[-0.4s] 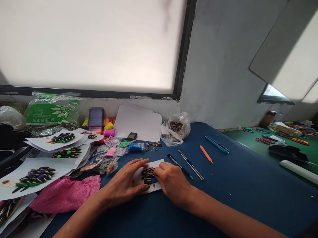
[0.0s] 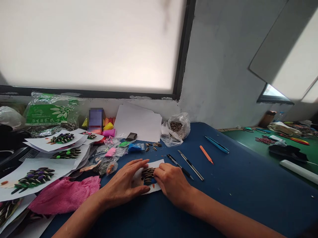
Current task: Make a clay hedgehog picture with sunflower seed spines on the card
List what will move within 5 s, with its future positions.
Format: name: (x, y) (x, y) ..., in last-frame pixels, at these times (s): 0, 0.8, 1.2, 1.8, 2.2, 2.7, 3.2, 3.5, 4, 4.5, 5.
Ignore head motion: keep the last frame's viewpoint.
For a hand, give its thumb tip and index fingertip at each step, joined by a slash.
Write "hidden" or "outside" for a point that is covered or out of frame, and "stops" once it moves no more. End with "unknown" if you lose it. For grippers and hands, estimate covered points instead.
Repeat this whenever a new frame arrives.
striped sunflower seed: hidden hidden (153, 144) (160, 171) (162, 174) (159, 175) (156, 176) hidden hidden hidden hidden
striped sunflower seed: hidden hidden hidden hidden hidden hidden hidden hidden (154, 144) (155, 149) (155, 178)
left hand: (146, 187)/(148, 163) (132, 169)/(143, 161) (138, 166)/(143, 163) stops
right hand: (156, 175)/(157, 180) (162, 153)/(161, 156) (152, 147)/(153, 143) (164, 171)/(158, 173) (165, 173)/(159, 175) (162, 173)/(159, 177) (161, 173)/(160, 178) (165, 162)/(165, 166) (152, 143)/(154, 139) (156, 148)/(155, 149) (157, 179)/(156, 182)

